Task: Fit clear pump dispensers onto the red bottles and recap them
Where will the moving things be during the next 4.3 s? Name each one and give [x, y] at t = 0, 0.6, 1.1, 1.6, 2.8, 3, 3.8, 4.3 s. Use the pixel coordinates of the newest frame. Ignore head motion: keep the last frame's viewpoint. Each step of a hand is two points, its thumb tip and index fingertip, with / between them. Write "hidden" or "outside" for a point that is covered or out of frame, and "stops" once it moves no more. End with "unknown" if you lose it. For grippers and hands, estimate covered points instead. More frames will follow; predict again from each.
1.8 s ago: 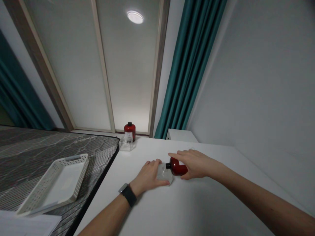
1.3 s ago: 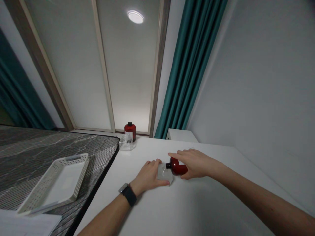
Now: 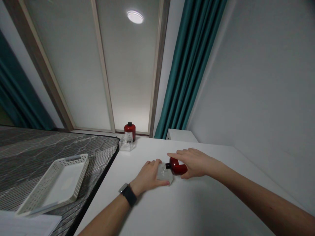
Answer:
red bottle with white label: [179, 166] [178, 166] [178, 166] [178, 166] [178, 165] [179, 159] [178, 167] [181, 166]
left hand: [168, 184]/[163, 167] [168, 184]/[163, 167] [168, 185]/[163, 167] [169, 184]/[163, 167] [168, 184]/[163, 166] [168, 183]/[163, 166] [165, 181]/[162, 165] [161, 181]/[162, 163]
right hand: [182, 178]/[167, 154] [182, 177]/[167, 154] [183, 177]/[168, 155] [183, 177]/[168, 155] [181, 176]/[168, 153] [180, 171]/[173, 147] [178, 164]/[178, 155] [185, 158]/[182, 154]

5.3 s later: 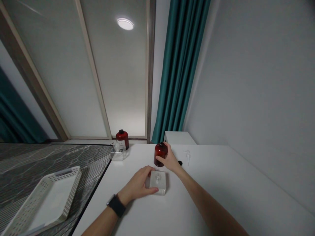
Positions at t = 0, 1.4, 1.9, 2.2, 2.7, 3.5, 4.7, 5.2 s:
clear pump dispenser head: [188, 156] [188, 156] [188, 156] [188, 156] [190, 155] [189, 156] [173, 160] [167, 164]
right hand: [158, 156]/[164, 142] [170, 152]/[171, 147] [172, 160]/[169, 156] [171, 163]/[167, 157] [191, 157]/[189, 152] [187, 160]/[188, 156] [172, 161]/[175, 160] [166, 167]/[169, 162]

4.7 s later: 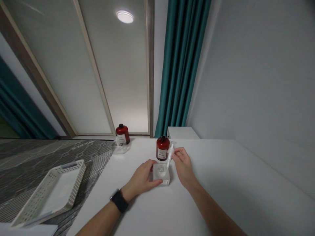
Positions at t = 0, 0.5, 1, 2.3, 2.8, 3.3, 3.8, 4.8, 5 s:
clear pump dispenser head: [171, 153] [165, 157] [161, 166] stops
right hand: [171, 154]/[174, 153] [165, 161]/[168, 155] [163, 172]/[157, 160] [161, 172]/[159, 165] [160, 174]/[158, 157] [162, 172]/[159, 154] [161, 174]/[158, 155] [161, 169]/[162, 149] [161, 167]/[165, 147]

